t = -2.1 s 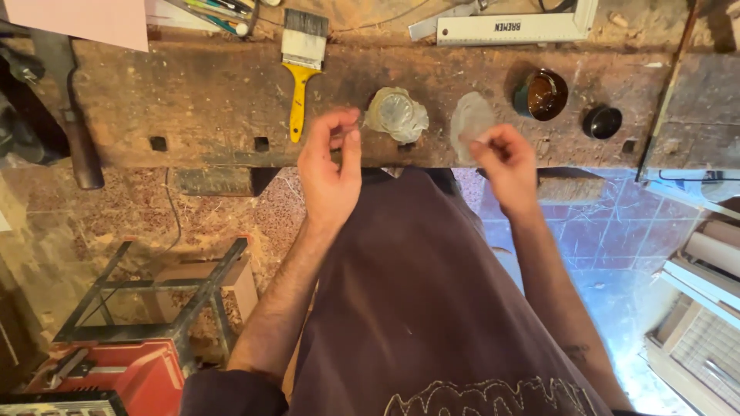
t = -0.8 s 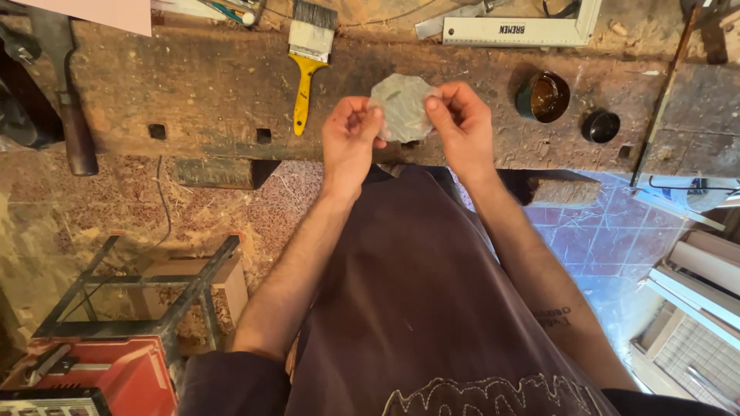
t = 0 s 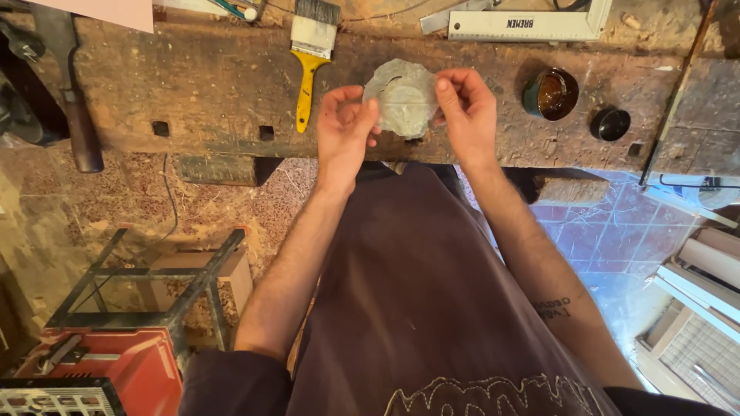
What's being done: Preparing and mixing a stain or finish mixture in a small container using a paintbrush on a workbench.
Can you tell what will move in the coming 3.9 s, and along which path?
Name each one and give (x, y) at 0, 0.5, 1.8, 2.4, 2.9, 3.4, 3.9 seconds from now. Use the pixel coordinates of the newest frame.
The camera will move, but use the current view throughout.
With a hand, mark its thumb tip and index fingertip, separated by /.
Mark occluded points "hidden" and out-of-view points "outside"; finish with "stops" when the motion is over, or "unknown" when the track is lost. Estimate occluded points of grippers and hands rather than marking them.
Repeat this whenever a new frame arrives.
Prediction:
translucent plastic sheet: (402, 98) (400, 99) (403, 96) (394, 85) (415, 79) (442, 93) (442, 93)
left hand: (376, 101)/(360, 95) (384, 128)/(363, 102) (363, 88)/(349, 65) (321, 106)/(322, 97) (394, 93)/(404, 58) (399, 82)/(387, 29) (402, 76)/(394, 38)
right hand: (441, 83)/(438, 81) (429, 75)/(429, 88) (446, 114)/(467, 72) (373, 80)/(389, 65) (384, 73)/(403, 51) (415, 136)/(469, 70) (605, 135)/(668, 100)

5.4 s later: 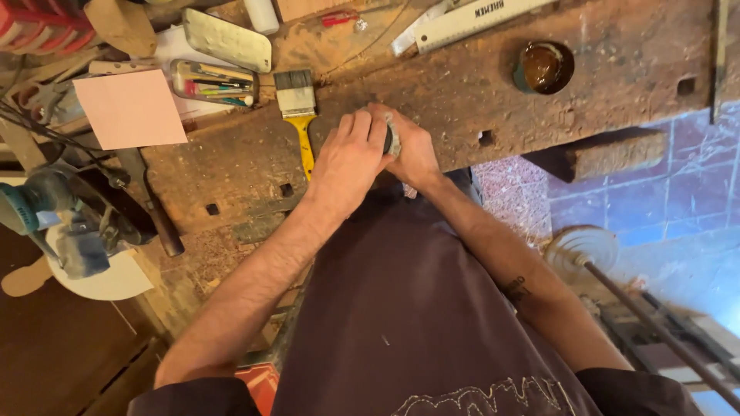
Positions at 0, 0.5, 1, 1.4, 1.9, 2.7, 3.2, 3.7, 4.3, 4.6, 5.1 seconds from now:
translucent plastic sheet: (394, 139) (396, 135) (389, 124) (422, 164) (477, 174) (710, 66) outside outside hidden hidden hidden
glass jar of dark stain: (391, 143) (392, 139) (392, 139) (420, 163) (467, 180) (700, 60) outside outside outside stops
black jar lid: (384, 139) (385, 135) (364, 135) (389, 176) (462, 192) (738, 42) outside outside outside outside outside
left hand: (388, 158)/(377, 113) (388, 156)/(382, 113) (394, 139)/(342, 115) (401, 205)/(413, 124) (465, 222)/(453, 138) (525, 187)/(505, 127) (524, 177)/(506, 129) (457, 205)/(433, 175) (441, 201)/(416, 179) (419, 259)/(394, 247) (331, 190)/(318, 188)
right hand: (367, 149)/(370, 109) (370, 157)/(377, 111) (383, 142)/(391, 93) (404, 211)/(405, 161) (442, 229)/(448, 177) (662, 74)/(719, 40) outside outside outside outside (469, 12)/outside

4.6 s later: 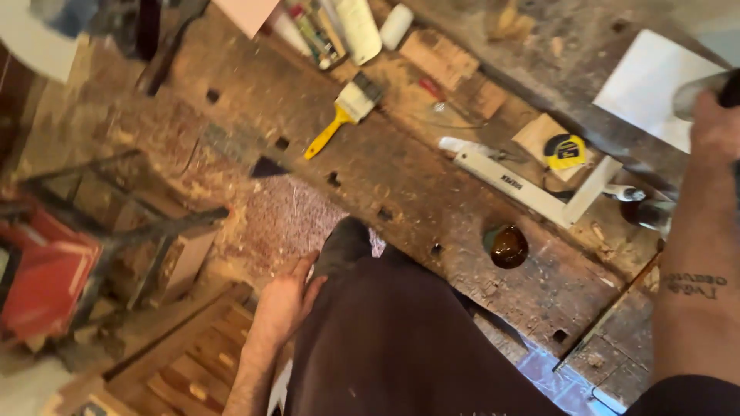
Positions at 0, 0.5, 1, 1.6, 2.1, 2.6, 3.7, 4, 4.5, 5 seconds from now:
black jar lid: (675, 224) (649, 218) (649, 218) (649, 218) (649, 218) (649, 218) (649, 218) (649, 218) hidden hidden
open glass jar with dark residue: (709, 96) (516, 166) (422, 201) (422, 201) (422, 201) (422, 201) (422, 201) (422, 201) (422, 201) hidden
yellow-handled paintbrush: (346, 113) (346, 113) (342, 108) (347, 149) (348, 188) (346, 192) (347, 201) (340, 209) (333, 221) (346, 216)
strip of masking tape: (355, 101) (355, 101) (355, 101) (384, 136) (395, 179) (387, 174) (395, 187) (386, 203) (373, 218) (388, 207)
left hand: (324, 278)/(316, 254) (317, 175)/(311, 165) (334, 143)/(319, 124) (307, 162)/(327, 173) (303, 190)/(324, 196) (313, 197)/(334, 242) (324, 223)/(323, 221) (330, 225)/(315, 220) (330, 237)/(311, 231) (336, 235)/(311, 230)
right hand: (708, 92)/(728, 107) (500, 171)/(546, 158) (405, 214)/(464, 197) (391, 217)/(400, 201) (383, 209)/(397, 204) (363, 229)/(379, 221) (370, 235)/(390, 220) (389, 221)/(403, 219) (402, 217)/(396, 222) (399, 222)/(398, 212)

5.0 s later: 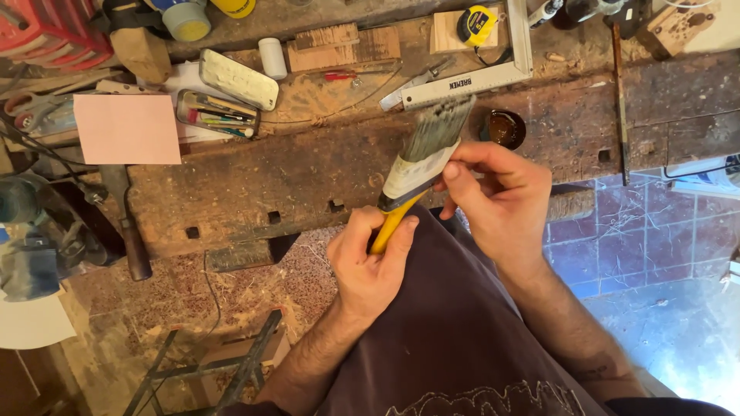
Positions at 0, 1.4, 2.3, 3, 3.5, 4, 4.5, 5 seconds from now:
yellow-handled paintbrush: (404, 200) (403, 195) (396, 186) (403, 194) (396, 174) (407, 169) (366, 152) (374, 154)
strip of masking tape: (416, 172) (419, 164) (410, 152) (421, 159) (411, 141) (430, 136) (439, 120) (500, 113)
left hand: (409, 220)/(388, 234) (420, 219)/(399, 237) (420, 213)/(404, 230) (425, 217)/(409, 226) (410, 208)/(416, 210) (410, 203)/(398, 195) (352, 186)/(386, 194) (370, 184)/(395, 194)
right hand: (447, 164)/(439, 158) (461, 164)/(452, 165) (468, 154)/(457, 152) (464, 156)/(463, 160) (480, 142)/(471, 139) (467, 149)/(466, 155) (499, 122)/(488, 133) (564, 104)/(558, 119)

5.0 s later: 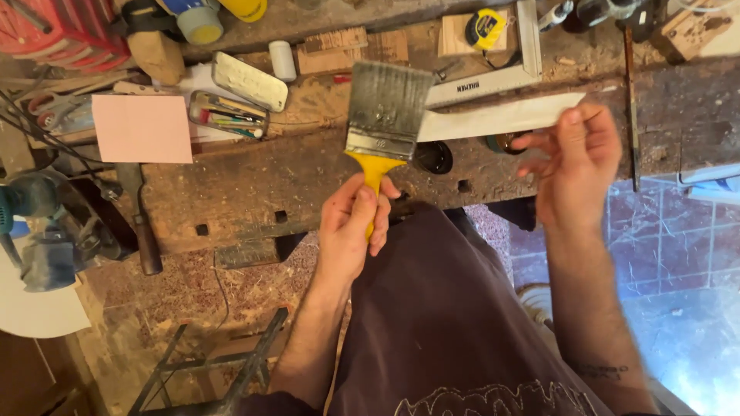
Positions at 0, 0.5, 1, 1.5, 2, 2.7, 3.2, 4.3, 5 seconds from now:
yellow-handled paintbrush: (377, 156) (322, 141) (330, 144) (331, 149) (331, 149) hidden hidden hidden hidden
strip of masking tape: (499, 118) (654, 144) (689, 158) (688, 205) outside outside outside outside hidden
left hand: (369, 186)/(394, 197) (336, 155)/(325, 159) (360, 158)/(336, 160) (661, 212)/(710, 160) (738, 300)/outside outside outside outside outside
right hand: (565, 110)/(559, 124) (706, 150)/(693, 152) outside (733, 216)/(721, 212) outside outside outside outside outside

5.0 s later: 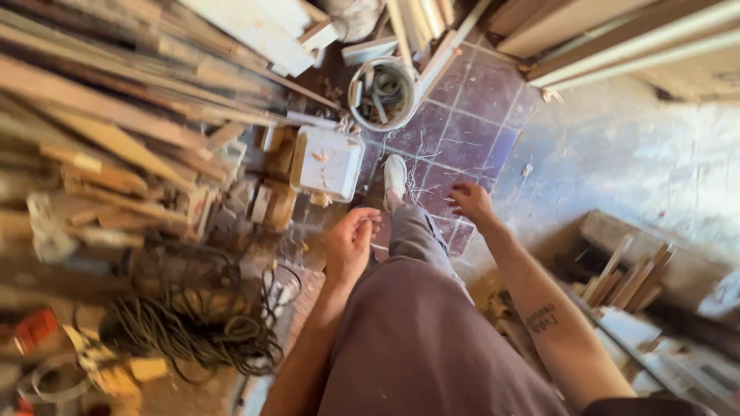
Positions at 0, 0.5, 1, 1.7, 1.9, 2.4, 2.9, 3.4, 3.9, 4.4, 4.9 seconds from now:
dark jar with pale label: hidden hidden hidden hidden hidden (537, 397) (490, 413) outside outside outside (521, 404)
left hand: (367, 222)/(379, 215) (590, 415)/(591, 389) outside outside (365, 411)/(365, 404) (388, 395)/(388, 388) outside outside outside outside outside/(394, 415)
right hand: (452, 193)/(453, 186) (581, 370)/(546, 347) outside outside outside (546, 399)/(548, 406) outside outside outside outside (529, 407)/(535, 415)

